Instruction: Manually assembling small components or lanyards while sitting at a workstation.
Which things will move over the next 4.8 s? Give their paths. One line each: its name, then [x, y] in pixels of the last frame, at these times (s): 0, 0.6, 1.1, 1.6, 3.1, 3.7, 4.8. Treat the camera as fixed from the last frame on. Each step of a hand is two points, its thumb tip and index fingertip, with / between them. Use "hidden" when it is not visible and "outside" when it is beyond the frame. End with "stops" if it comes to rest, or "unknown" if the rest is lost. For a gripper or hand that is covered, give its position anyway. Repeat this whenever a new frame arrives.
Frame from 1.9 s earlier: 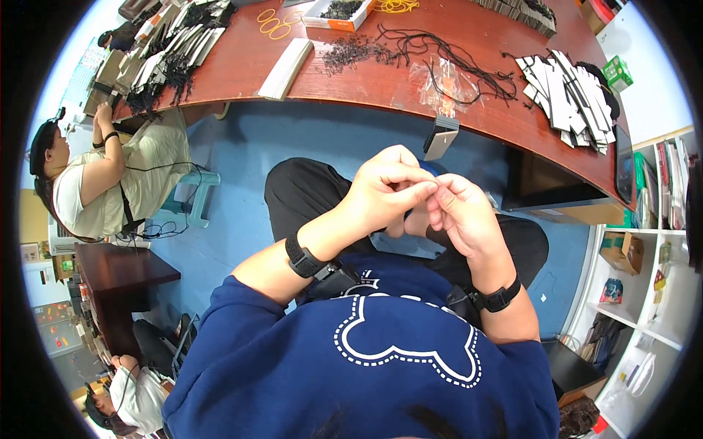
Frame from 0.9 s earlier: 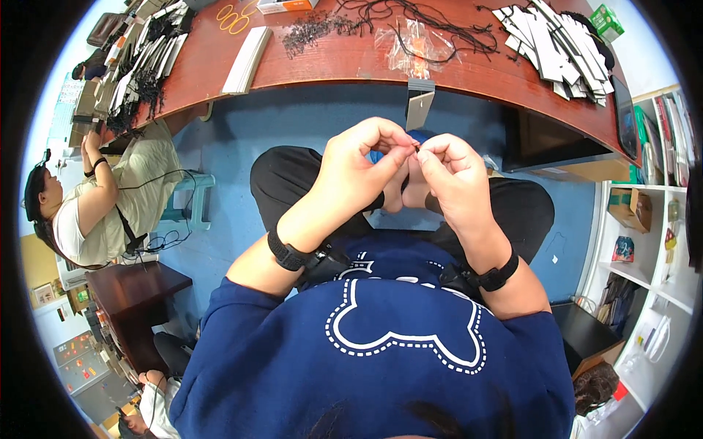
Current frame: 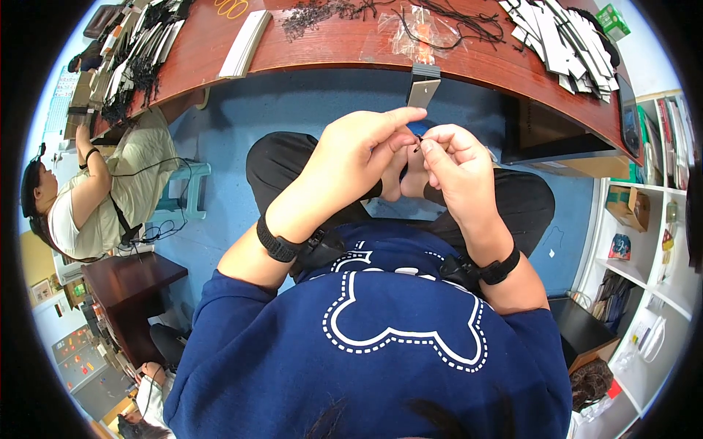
black cord: [418, 139] [414, 128] [404, 168] [401, 173] hidden [408, 163] [406, 153]
left hand: [409, 142]/[418, 117] [414, 140]/[420, 132] [399, 155]/[401, 151] [410, 191]/[407, 190] [409, 192]/[406, 197] [400, 170]/[400, 170] [405, 158]/[406, 163]
right hand: [422, 142]/[419, 142] [425, 138]/[420, 139] [413, 159]/[422, 157] [415, 176]/[410, 167] [411, 180]/[416, 177] [413, 164]/[414, 157] [421, 167]/[411, 158]

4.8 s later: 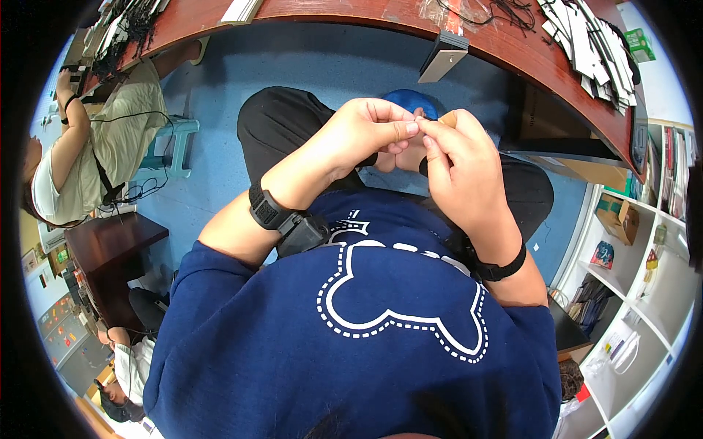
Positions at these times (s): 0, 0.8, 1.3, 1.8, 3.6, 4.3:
black cord: [418, 123] [440, 135] [441, 134] [424, 127] [432, 100] hidden
left hand: [416, 128]/[415, 133] [412, 132]/[405, 129] [415, 126]/[419, 120] [410, 121]/[409, 119] [419, 126]/[418, 126] [426, 95]/[433, 44]
right hand: [433, 139]/[424, 129] [429, 132]/[433, 131] [429, 129]/[430, 128] [438, 122]/[432, 111] [459, 81]/[446, 73] [437, 83]/[448, 57]

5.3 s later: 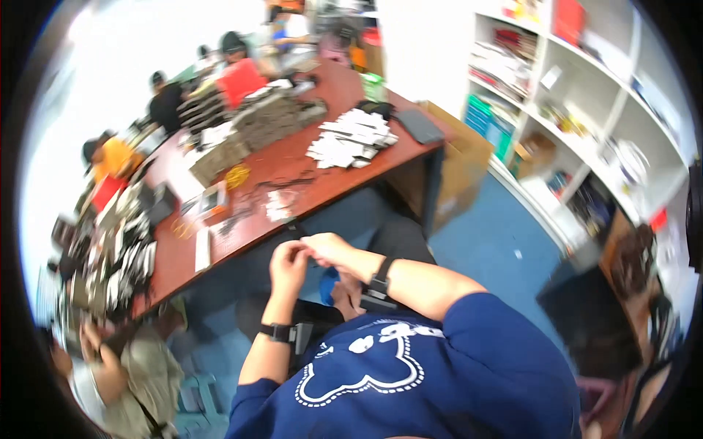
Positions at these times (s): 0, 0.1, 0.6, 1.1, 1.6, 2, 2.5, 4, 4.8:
grey and white card tag: hidden hidden [300, 231] hidden hidden hidden hidden [322, 155] [321, 155]
grey and white card tag: hidden hidden hidden hidden hidden hidden hidden [198, 226] [306, 237]
left hand: [302, 252]/[301, 245] [302, 245]/[300, 236] [293, 231]/[297, 233] [289, 234]/[290, 237] [292, 252]/[299, 252] [314, 277]/[319, 267] [324, 286]/[325, 277] [206, 239]/[198, 232] [306, 246]/[305, 247]
right hand: [302, 236]/[305, 251] [305, 235]/[311, 247] [310, 241]/[317, 250] [305, 241]/[311, 250] [305, 259]/[311, 265] [314, 275]/[316, 267] [320, 289]/[319, 289] [338, 158]/[336, 153] [293, 204]/[292, 201]

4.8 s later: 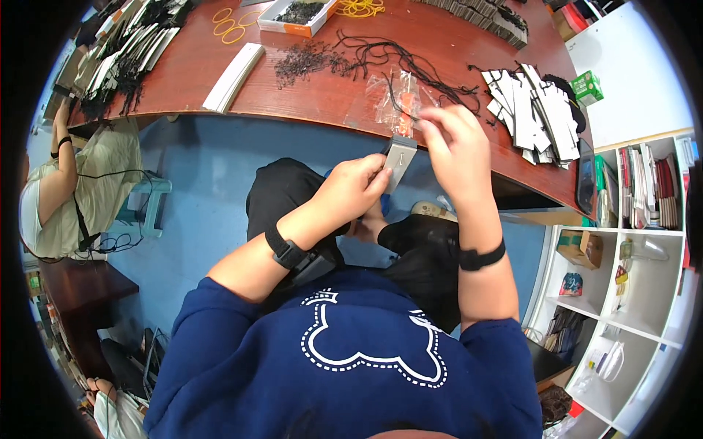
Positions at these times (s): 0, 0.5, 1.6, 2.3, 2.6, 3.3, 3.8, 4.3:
black cord: hidden [438, 85] hidden [473, 51] [476, 69] [409, 200] [348, 202] [377, 214]
left hand: [387, 177]/[382, 173] outside [447, 40]/[442, 58] [410, 24]/[406, 31] [406, 24]/[389, 23] [318, 179]/[324, 182] [325, 183]/[326, 185] [370, 222]/[377, 204]
right hand: [426, 125]/[427, 117] [456, 80]/[460, 82] [453, 70]/[448, 63] [533, 90]/[531, 88] [562, 129]/[558, 127] [485, 218]/[481, 222] [535, 205]/[521, 214] [407, 215]/[390, 224]

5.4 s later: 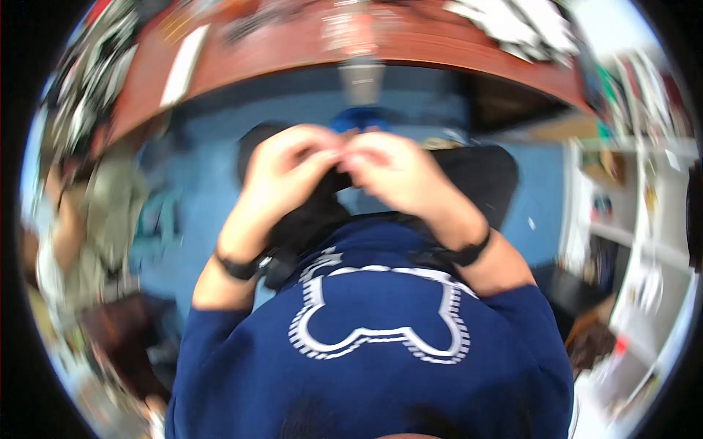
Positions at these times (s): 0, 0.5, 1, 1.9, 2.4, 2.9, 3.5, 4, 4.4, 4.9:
black cord: hidden hidden hidden hidden hidden [366, 126] [367, 135] [378, 113] [376, 116] [374, 109]
left hand: [327, 158]/[329, 155] [346, 166]/[351, 157] [245, 221]/[250, 211] [323, 159]/[328, 152] [382, 122]/[394, 111] [347, 113]/[360, 109] [218, 54]/[221, 48] [257, 54]/[257, 48] [361, 112]/[350, 111] [361, 119]/[350, 119]
right hand: [348, 163]/[343, 169] [353, 174]/[346, 171] [266, 211]/[277, 215] [338, 155]/[337, 152] [380, 139]/[379, 124] [375, 130]/[378, 127] [367, 140]/[368, 136] [375, 115]/[378, 114] [374, 112]/[379, 111] [374, 110]/[377, 108]

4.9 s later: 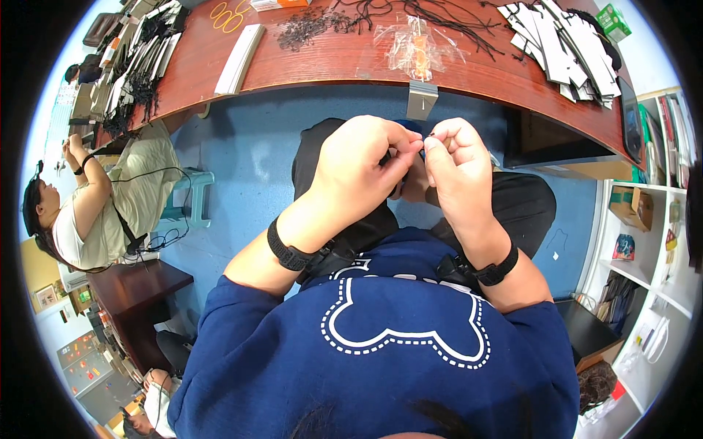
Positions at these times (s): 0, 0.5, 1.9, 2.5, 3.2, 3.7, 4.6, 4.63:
black cord: [426, 139] [419, 159] [400, 177] [403, 156] [403, 152] [420, 167] [424, 160] [424, 160]
small black bead: [424, 138] hidden hidden hidden hidden [402, 166] [409, 158] [409, 158]
left hand: [413, 148]/[403, 147] [413, 147]/[413, 144] [404, 187]/[404, 187] [396, 161]/[393, 158] [399, 160]/[400, 155] [393, 173]/[390, 167] [403, 158]/[402, 156] [401, 158]/[401, 155]
right hand: [425, 140]/[429, 138] [421, 150]/[425, 147] [411, 178]/[411, 173] [404, 155]/[408, 156] [421, 167]/[405, 152] [409, 173]/[408, 163] [412, 161]/[414, 157] [412, 162]/[414, 158]

